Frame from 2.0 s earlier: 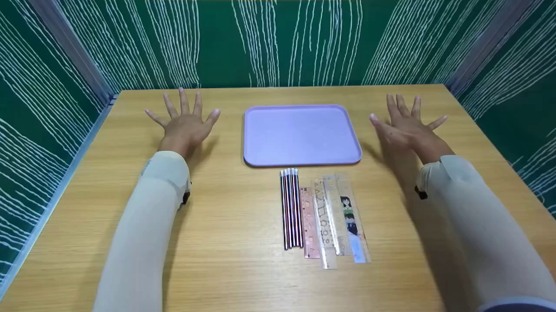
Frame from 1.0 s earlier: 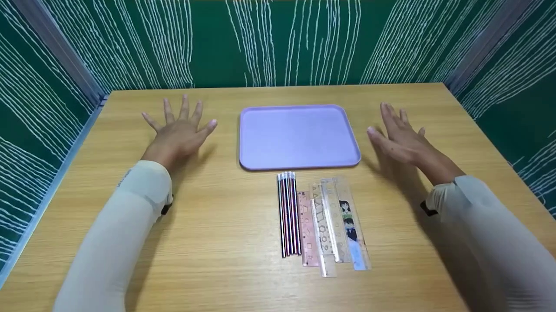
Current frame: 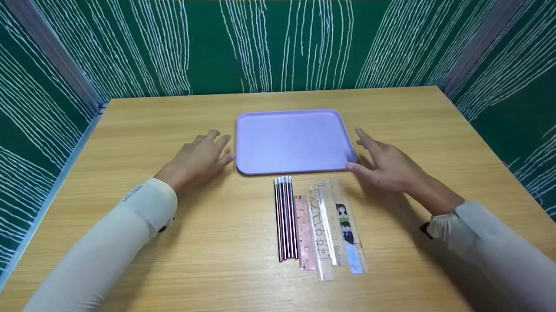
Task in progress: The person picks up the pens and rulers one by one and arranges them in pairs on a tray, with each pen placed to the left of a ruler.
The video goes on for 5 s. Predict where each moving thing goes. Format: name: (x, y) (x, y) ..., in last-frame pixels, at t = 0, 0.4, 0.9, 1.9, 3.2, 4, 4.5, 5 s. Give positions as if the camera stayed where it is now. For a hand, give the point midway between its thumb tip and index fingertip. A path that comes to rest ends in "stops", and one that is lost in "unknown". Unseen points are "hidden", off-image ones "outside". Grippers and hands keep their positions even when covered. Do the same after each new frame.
left hand: (244, 145) (253, 146) (262, 146) (266, 150) stops
right hand: (362, 144) (352, 155) (336, 174) (310, 202) (301, 207) stops

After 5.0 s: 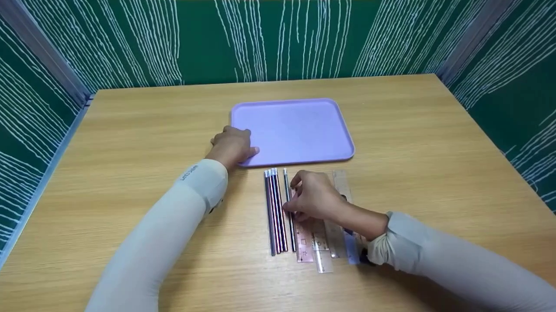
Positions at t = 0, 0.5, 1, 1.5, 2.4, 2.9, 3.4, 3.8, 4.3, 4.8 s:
dark striped pencil: (290, 210) (289, 208) (290, 208) (291, 208) (292, 208) (294, 207) (294, 202) (295, 193) (292, 173) (289, 170)
right hand: (299, 199) (298, 198) (299, 198) (300, 198) (300, 196) (301, 195) (303, 192) (303, 184) (301, 167) (298, 162)

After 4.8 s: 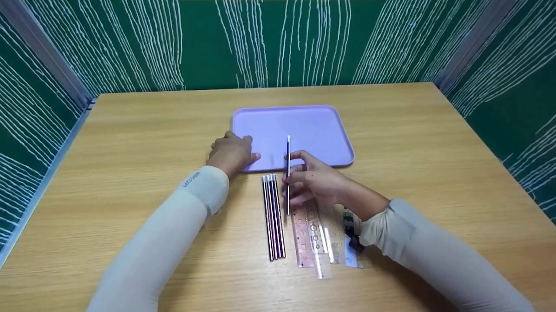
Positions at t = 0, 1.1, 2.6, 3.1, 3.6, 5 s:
dark striped pencil: (288, 175) (278, 157) (268, 136) (265, 136) (263, 138) (260, 142)
right hand: (297, 167) (287, 149) (278, 129) (276, 132) (274, 137) (271, 140)

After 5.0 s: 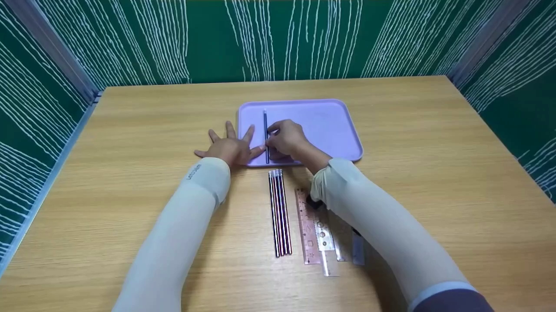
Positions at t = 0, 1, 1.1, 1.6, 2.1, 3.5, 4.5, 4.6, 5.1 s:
right hand: (278, 135) (303, 118) (306, 118) (333, 122) (339, 138) (327, 172) (325, 190) stops

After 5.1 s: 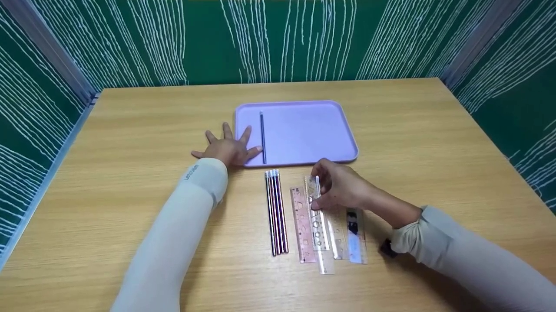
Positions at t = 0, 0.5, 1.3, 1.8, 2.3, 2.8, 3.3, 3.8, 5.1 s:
clear stencil ruler with shape cutouts: (316, 212) (313, 205) (316, 186) (309, 189) (305, 174) (294, 157) (290, 143) (286, 129) (270, 136)
right hand: (323, 191) (321, 182) (326, 170) (319, 178) (315, 163) (307, 151) (304, 142) (298, 127) (285, 136)

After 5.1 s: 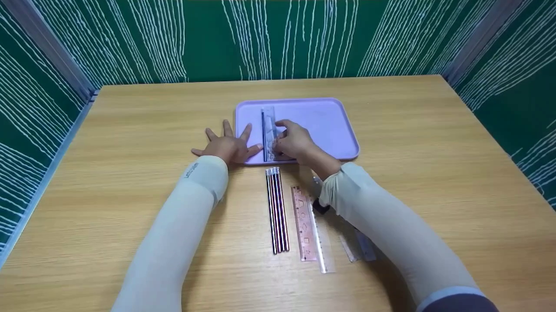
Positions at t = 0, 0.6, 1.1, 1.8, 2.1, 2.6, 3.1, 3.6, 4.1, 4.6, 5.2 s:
right hand: (286, 133) (288, 137) (288, 139) (287, 139) (290, 132) (298, 132) (298, 148) (296, 160) (291, 168) (289, 176) (287, 184)

